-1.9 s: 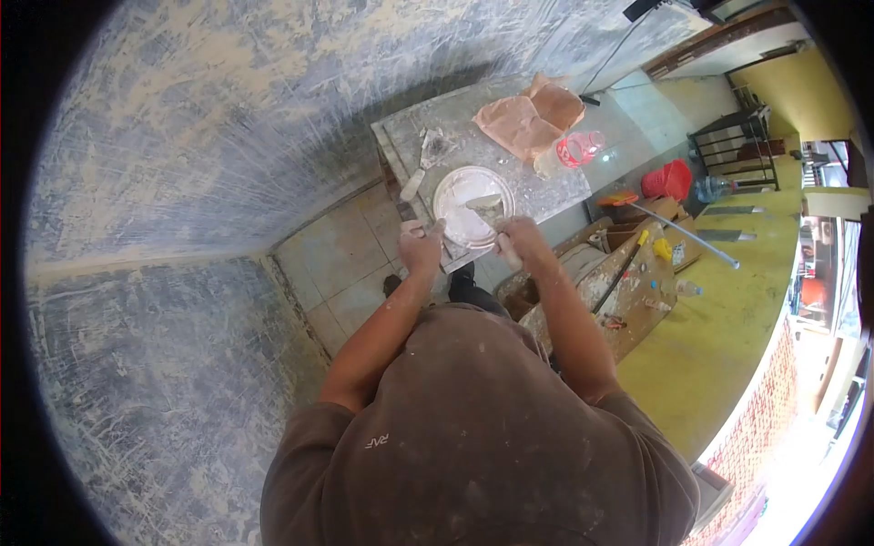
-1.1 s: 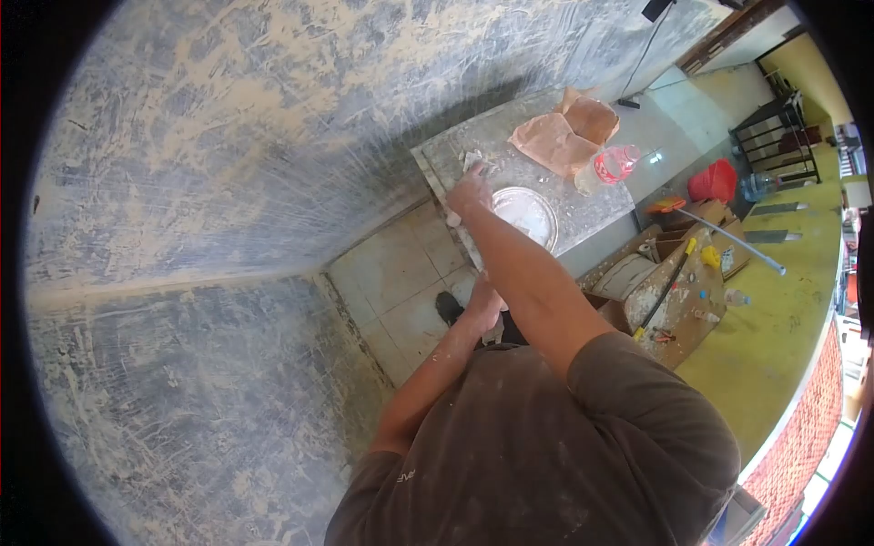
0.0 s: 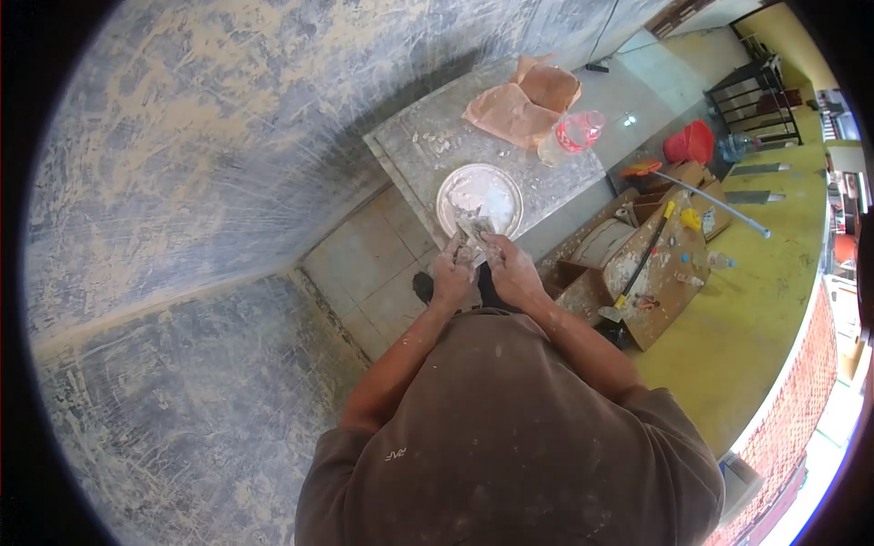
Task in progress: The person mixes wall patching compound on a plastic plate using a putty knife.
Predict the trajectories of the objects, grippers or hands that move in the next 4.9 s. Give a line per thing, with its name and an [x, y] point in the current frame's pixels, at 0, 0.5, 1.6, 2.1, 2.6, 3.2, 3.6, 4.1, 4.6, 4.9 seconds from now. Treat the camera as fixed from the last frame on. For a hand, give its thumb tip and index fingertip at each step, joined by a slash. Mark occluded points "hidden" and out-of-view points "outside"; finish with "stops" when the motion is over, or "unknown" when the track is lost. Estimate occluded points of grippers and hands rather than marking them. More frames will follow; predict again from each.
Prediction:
wide putty knife: [464, 242] [455, 244] [472, 237] [468, 242] [465, 238] [465, 227] [458, 233] [462, 220] stops
narrow putty knife: [483, 238] [470, 221] [496, 230] [482, 216] [482, 213] [507, 215] [478, 228] [506, 217] [484, 221] [500, 176]
left hand: [468, 247]/[467, 235] [458, 261]/[458, 247] [474, 252]/[468, 233] [470, 260]/[457, 242] [467, 255]/[456, 240] [469, 244]/[454, 230] [468, 251]/[460, 237] [473, 237]/[466, 228] [467, 232]/[459, 219] [467, 227]/[460, 217]
right hand: [490, 252]/[488, 238] [477, 229]/[469, 223] [501, 242]/[497, 225] [483, 219]/[478, 211] [489, 218]/[483, 207] [507, 214]/[502, 213] [481, 230]/[473, 243] [513, 215]/[503, 219] [495, 239]/[489, 223] [500, 190]/[498, 190]

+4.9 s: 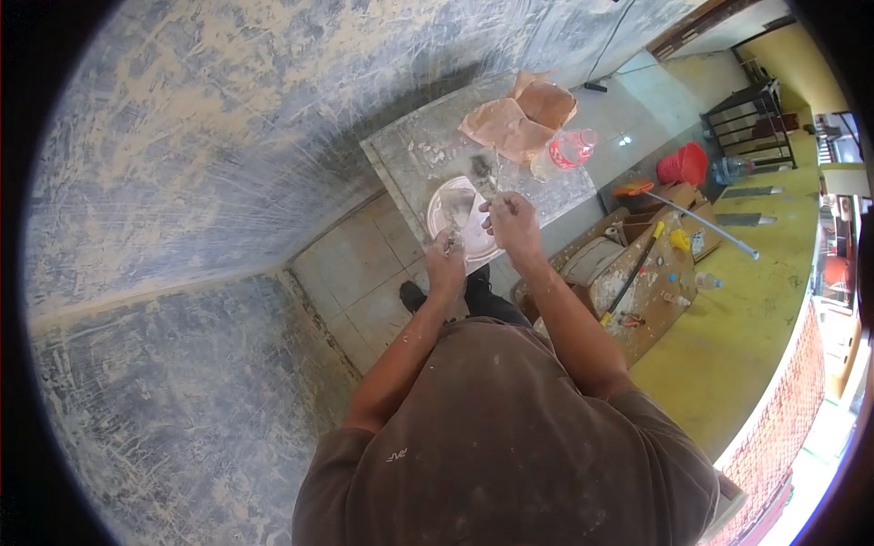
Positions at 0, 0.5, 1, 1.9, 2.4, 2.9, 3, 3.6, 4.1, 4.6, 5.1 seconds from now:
wide putty knife: [453, 225] [445, 225] [455, 223] [449, 239] [442, 236] [459, 239] [466, 241] [450, 231] [459, 229] [449, 228] [458, 226]
narrow putty knife: [492, 188] [462, 233] [502, 228] [501, 216] [508, 222] [510, 223] [505, 220] [504, 221] [490, 234] [494, 249] [495, 254]
left hand: [457, 238]/[450, 228] [449, 242]/[450, 242] [458, 236]/[467, 236] [448, 258]/[449, 250] [438, 253]/[428, 233] [449, 256]/[443, 233] [454, 258]/[450, 235] [444, 243]/[435, 233] [463, 248]/[461, 238] [443, 241]/[436, 237] [448, 240]/[440, 234]
right hand: [491, 202]/[489, 202] [471, 239]/[469, 236] [507, 251]/[508, 233] [517, 235]/[509, 221] [527, 243]/[514, 230] [532, 240]/[519, 235] [526, 235]/[514, 229] [521, 244]/[512, 233] [498, 251]/[490, 239] [505, 271]/[499, 257] [505, 278]/[497, 262]

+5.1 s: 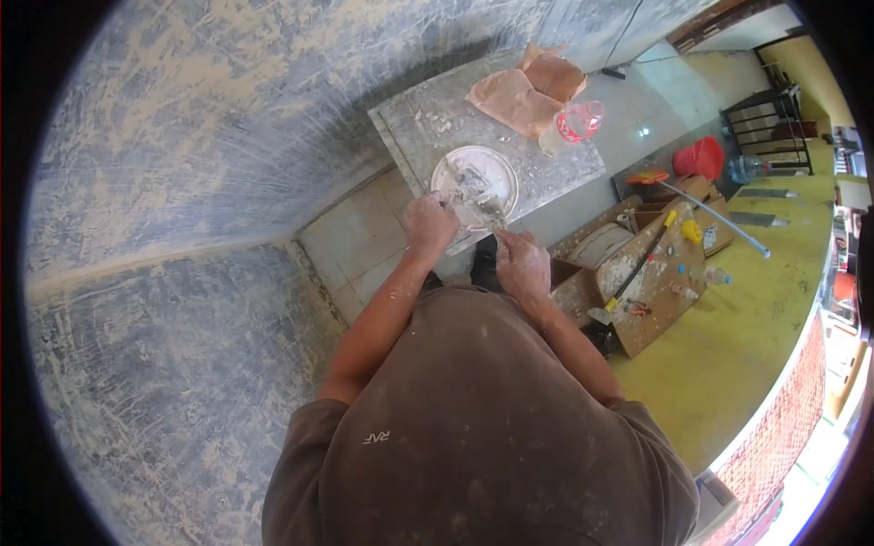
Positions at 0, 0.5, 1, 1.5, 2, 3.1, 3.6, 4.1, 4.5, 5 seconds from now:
wide putty knife: [460, 194] [457, 193] [466, 210] [448, 208] [469, 215] [470, 212] [467, 205] [459, 215] [444, 213] [457, 209]
narrow putty knife: [496, 222] [489, 219] [486, 193] [488, 207] [487, 208] [490, 192] [514, 209] [512, 188] [511, 193] [525, 187]
left hand: [449, 207]/[443, 201] [468, 212]/[466, 200] [468, 231]/[466, 213] [440, 208]/[456, 203] [465, 212]/[476, 215] [466, 217]/[478, 222] [464, 210]/[475, 216] [452, 217]/[456, 223] [433, 228]/[435, 228] [459, 217]/[467, 225]
right hand: [505, 247]/[498, 230] [501, 246]/[496, 226] [498, 208]/[494, 194] [495, 229]/[490, 213] [503, 228]/[499, 210] [495, 218]/[496, 204] [528, 236]/[528, 219] [534, 205]/[524, 191] [529, 216]/[522, 197] [545, 211]/[536, 190]

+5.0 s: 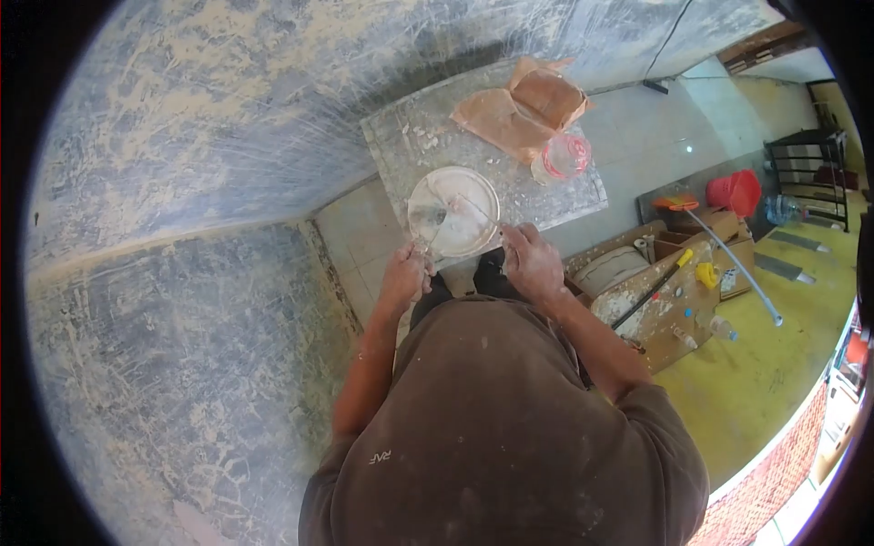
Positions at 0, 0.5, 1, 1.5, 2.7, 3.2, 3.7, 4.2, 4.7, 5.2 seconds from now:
wide putty knife: [422, 238] [426, 234] [440, 231] [389, 220] [401, 200] [402, 204] [409, 195] [415, 191] [419, 191] [397, 162]
narrow putty knife: [493, 224] [509, 218] [480, 224] [512, 241] [436, 240] [432, 214] [451, 252] [476, 205] [451, 201] [457, 198]
left hand: [422, 247]/[430, 254] [426, 250]/[435, 249] [439, 244]/[440, 243] [407, 239]/[392, 230] [409, 217]/[409, 219] [415, 223]/[415, 223] [416, 216]/[411, 209] [416, 214]/[416, 210] [415, 214]/[409, 201] [406, 185]/[411, 169]
right hand: [512, 252]/[505, 229] [532, 246]/[522, 226] [501, 241]/[491, 229] [525, 261]/[523, 237] [441, 264]/[439, 247] [424, 234]/[435, 218] [452, 276]/[455, 258] [491, 217]/[485, 207] [465, 217]/[458, 204] [470, 210]/[465, 192]

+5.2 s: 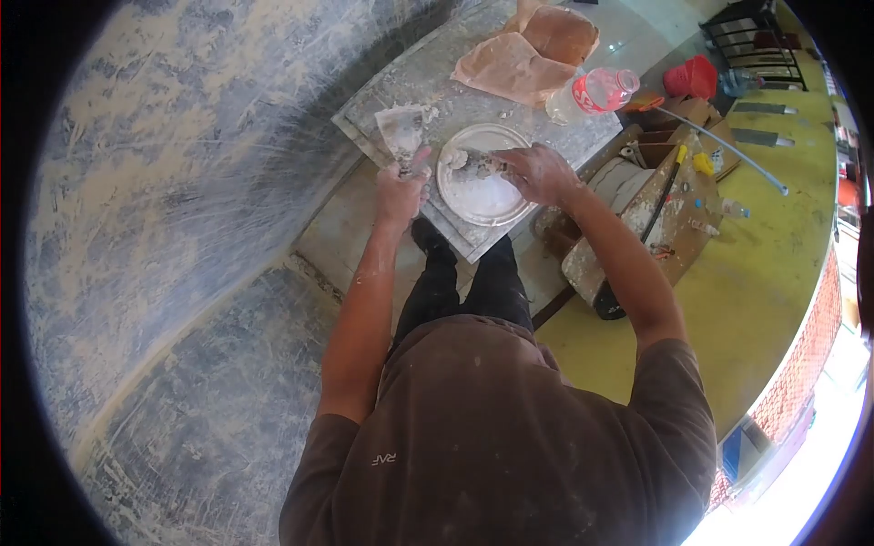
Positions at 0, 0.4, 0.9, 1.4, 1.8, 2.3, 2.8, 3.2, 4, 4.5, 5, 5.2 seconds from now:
wide putty knife: [403, 149] [410, 151] [431, 162] [446, 149] [398, 155] [450, 182] [486, 172] [483, 199] [458, 200] [372, 157] [373, 174] [368, 170]
narrow putty knife: [489, 165] [488, 161] [485, 164] [520, 174] [519, 200] [528, 189] [521, 178] [524, 205] [503, 209] [536, 218] [471, 206] [458, 203]
left hand: [424, 170]/[421, 150] [432, 175]/[429, 153] [440, 184]/[430, 180] [461, 191]/[456, 183] [423, 185]/[421, 161] [444, 200]/[449, 202] [480, 202]/[487, 199] [475, 220]/[478, 223] [459, 217]/[461, 220] [370, 180]/[374, 185] [378, 188]/[387, 189] [370, 186]/[381, 185]
right hand: [508, 174]/[495, 157] [507, 170]/[492, 154] [504, 173]/[488, 157] [528, 191]/[527, 163] [530, 219]/[532, 196] [513, 214]/[520, 197] [523, 215]/[526, 185] [537, 246]/[535, 218] [512, 212]/[507, 225] [551, 233]/[545, 220] [473, 228]/[477, 200] [457, 232]/[459, 204]

